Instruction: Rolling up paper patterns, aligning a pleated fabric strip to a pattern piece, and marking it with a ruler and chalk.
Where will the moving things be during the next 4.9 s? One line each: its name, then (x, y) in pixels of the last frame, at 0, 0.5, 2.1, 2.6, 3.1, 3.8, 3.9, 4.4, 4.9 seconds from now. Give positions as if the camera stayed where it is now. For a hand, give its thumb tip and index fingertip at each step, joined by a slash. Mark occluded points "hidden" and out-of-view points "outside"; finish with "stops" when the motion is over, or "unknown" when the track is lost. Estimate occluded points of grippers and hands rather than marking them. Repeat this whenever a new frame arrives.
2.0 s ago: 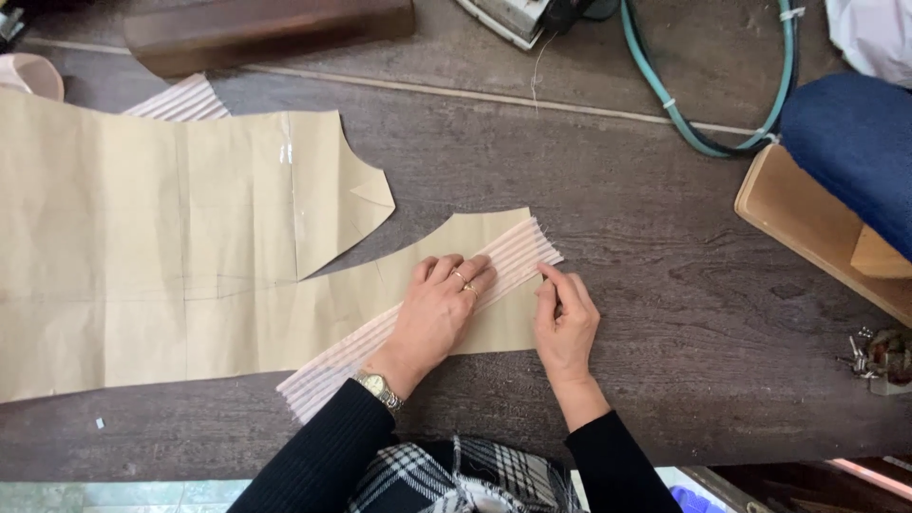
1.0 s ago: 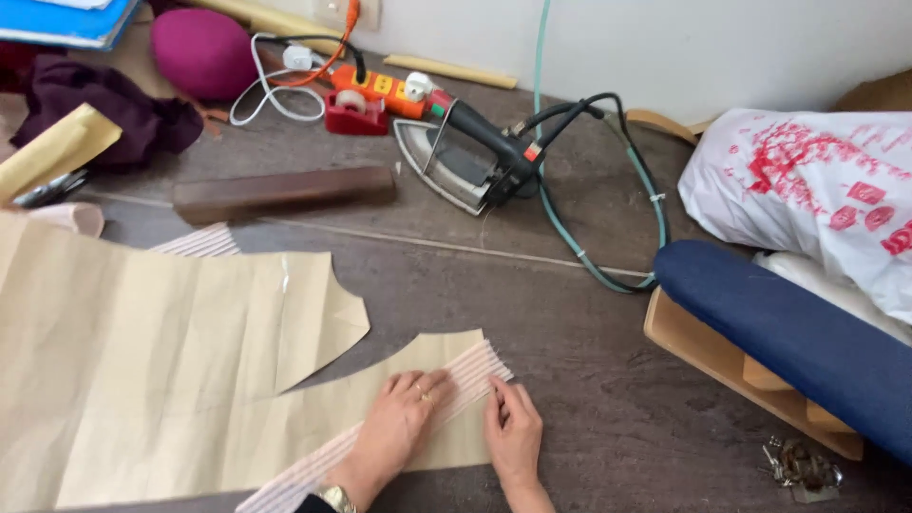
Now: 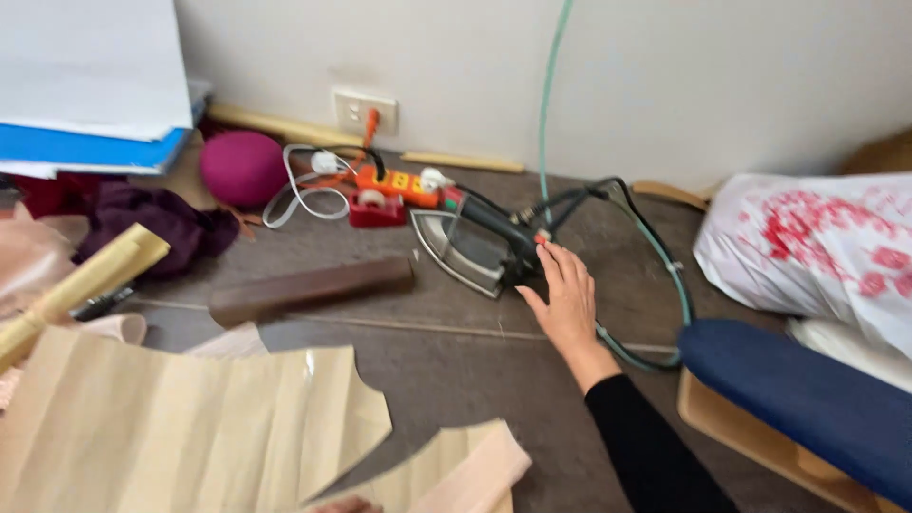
pink pleated fabric strip: (463, 484) (463, 484) (438, 512) (454, 491) outside outside outside outside outside
right hand: (522, 287)/(540, 249) (517, 277)/(537, 237) (524, 503)/(518, 478) (530, 502)/(518, 470) (528, 505)/(517, 482) stops

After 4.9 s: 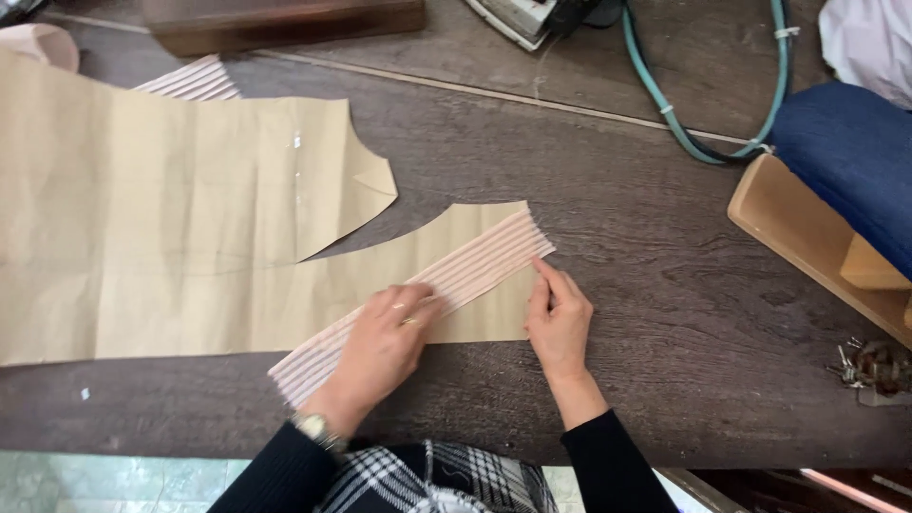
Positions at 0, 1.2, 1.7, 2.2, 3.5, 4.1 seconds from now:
left hand: (424, 323)/(443, 308) (492, 278)/(514, 257) (493, 274)/(518, 252) (495, 276)/(519, 254) (325, 259)/(336, 227) (174, 89)/(173, 72)
right hand: (540, 282)/(531, 258) (562, 276)/(562, 250) (561, 275)/(555, 252) (559, 274)/(552, 250) (541, 270)/(534, 250) (533, 274)/(527, 251)

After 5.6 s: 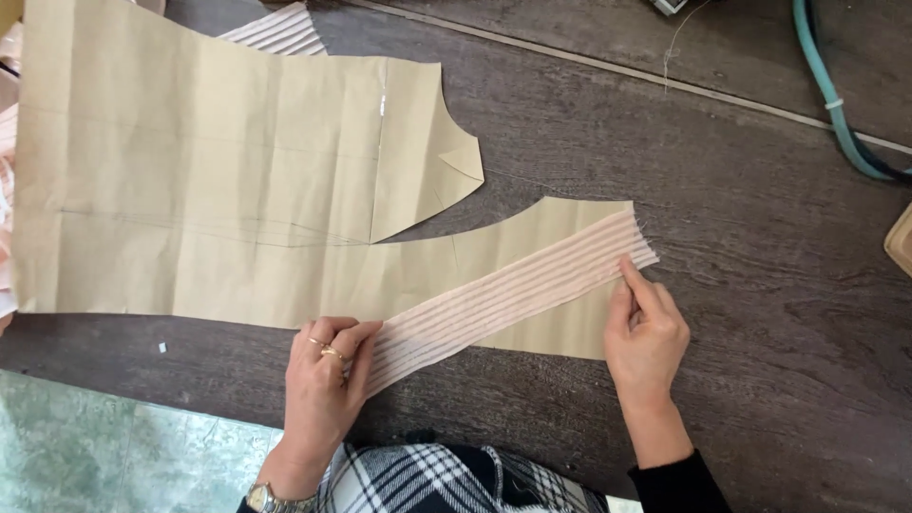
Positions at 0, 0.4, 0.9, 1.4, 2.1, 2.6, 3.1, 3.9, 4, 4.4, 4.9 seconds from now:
pink pleated fabric strip: (487, 305) (492, 301) (494, 301) (506, 296) (518, 292) (494, 298) (499, 301) (506, 304) stops
left hand: (369, 338)/(377, 323) (381, 326)/(389, 312) (416, 367)/(415, 353) (418, 352)/(422, 339) (488, 299)/(501, 282) (331, 59)/(341, 4) unknown

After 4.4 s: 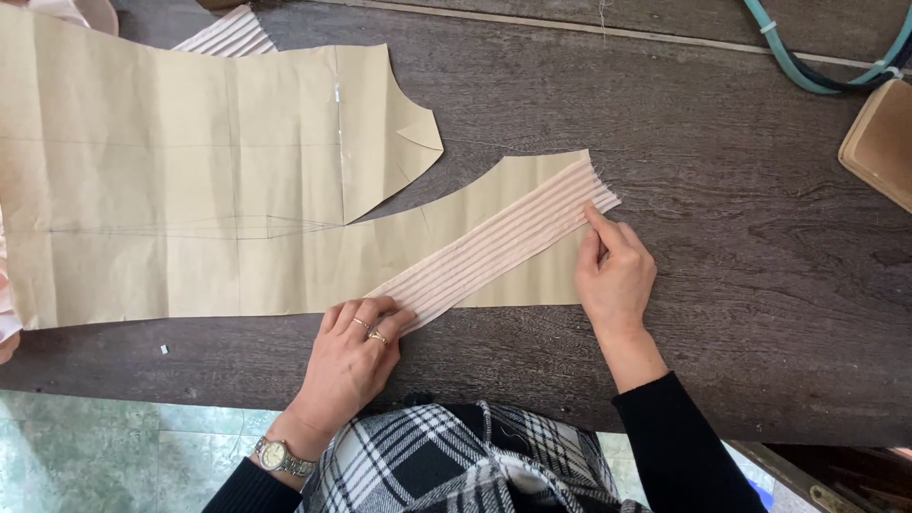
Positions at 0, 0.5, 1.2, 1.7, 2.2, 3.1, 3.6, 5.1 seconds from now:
dark brown wooden block: (221, 4) (221, 4) (221, 4) (221, 4) outside (437, 275) (444, 280) (474, 266)
pink pleated fabric strip: (473, 259) (474, 261) (471, 263) (465, 273) (466, 274) (475, 286) (572, 192) (572, 168)
left hand: (394, 333)/(409, 313) (394, 341)/(410, 314) (394, 339)/(409, 315) (362, 240)/(367, 218) outside (433, 307)/(404, 255) (445, 308)/(415, 260) (446, 273)/(441, 246)

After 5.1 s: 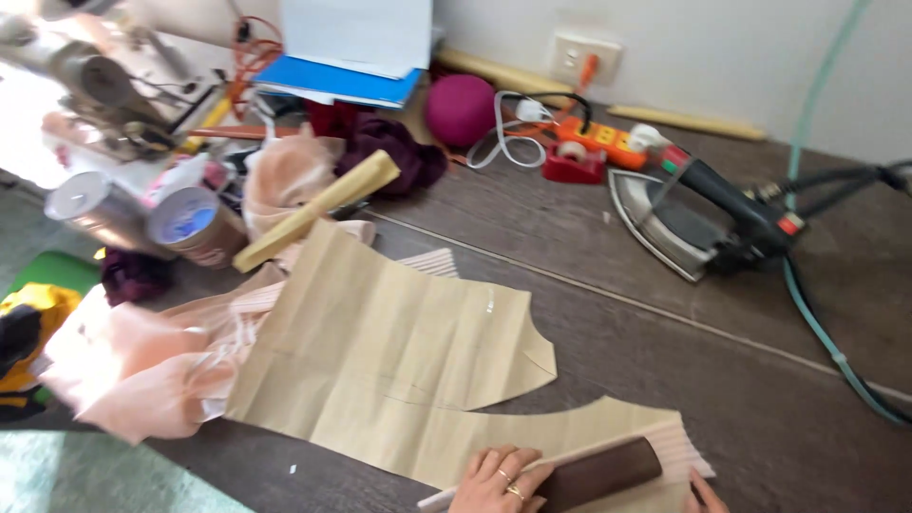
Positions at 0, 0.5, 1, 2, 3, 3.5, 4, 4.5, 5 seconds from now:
dark brown wooden block: (563, 487) (524, 461) stops
yellow ruler: (208, 120) (208, 120) (208, 120) (208, 120) hidden hidden (403, 229) (657, 481) outside
blue tailor's chalk: hidden hidden hidden (189, 210) (143, 189) (97, 240) (380, 372) outside outside
left hand: (548, 489)/(549, 463) (443, 509)/(440, 485) outside (71, 261)/(58, 246) unknown

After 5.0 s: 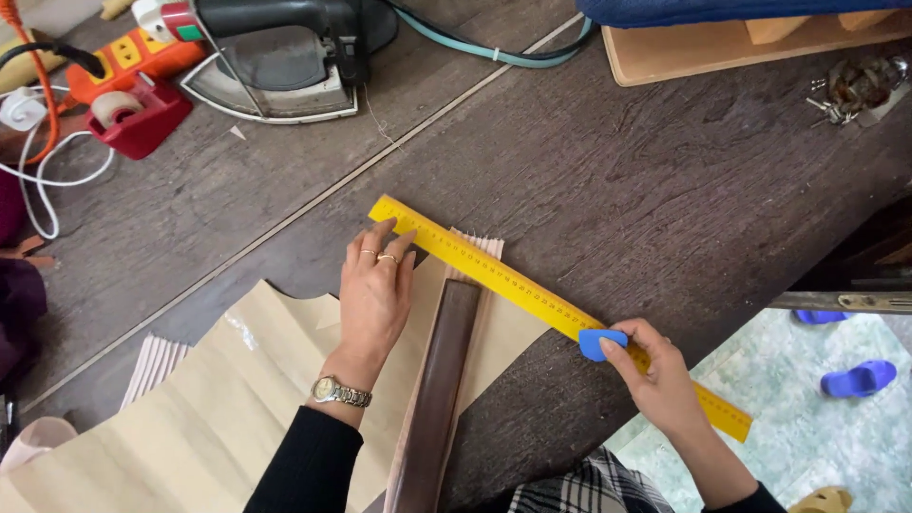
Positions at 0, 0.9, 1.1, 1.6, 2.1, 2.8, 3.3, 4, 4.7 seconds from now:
yellow ruler: (559, 315) (570, 329) (570, 330) (569, 330) (569, 329) (568, 327) (564, 327) (555, 323) (553, 319)
blue tailor's chalk: (601, 343) (609, 360) (613, 363) (611, 364) (612, 363) (614, 361) (614, 326) (504, 242) (474, 225)
left hand: (407, 253)/(409, 233) (437, 257)/(446, 237) (437, 256)/(449, 236) (439, 258)/(451, 236) (444, 256)/(451, 235) (434, 268)/(467, 247) (437, 268)/(466, 247) (446, 273)/(470, 263) (459, 272)/(469, 264)
right hand: (605, 344)/(606, 344) (611, 365)/(612, 359) (614, 368)/(617, 360) (613, 369)/(614, 361) (613, 369)/(615, 361) (616, 366)/(617, 358) (617, 331)/(622, 328) (512, 244)/(511, 237) (478, 226)/(478, 224)

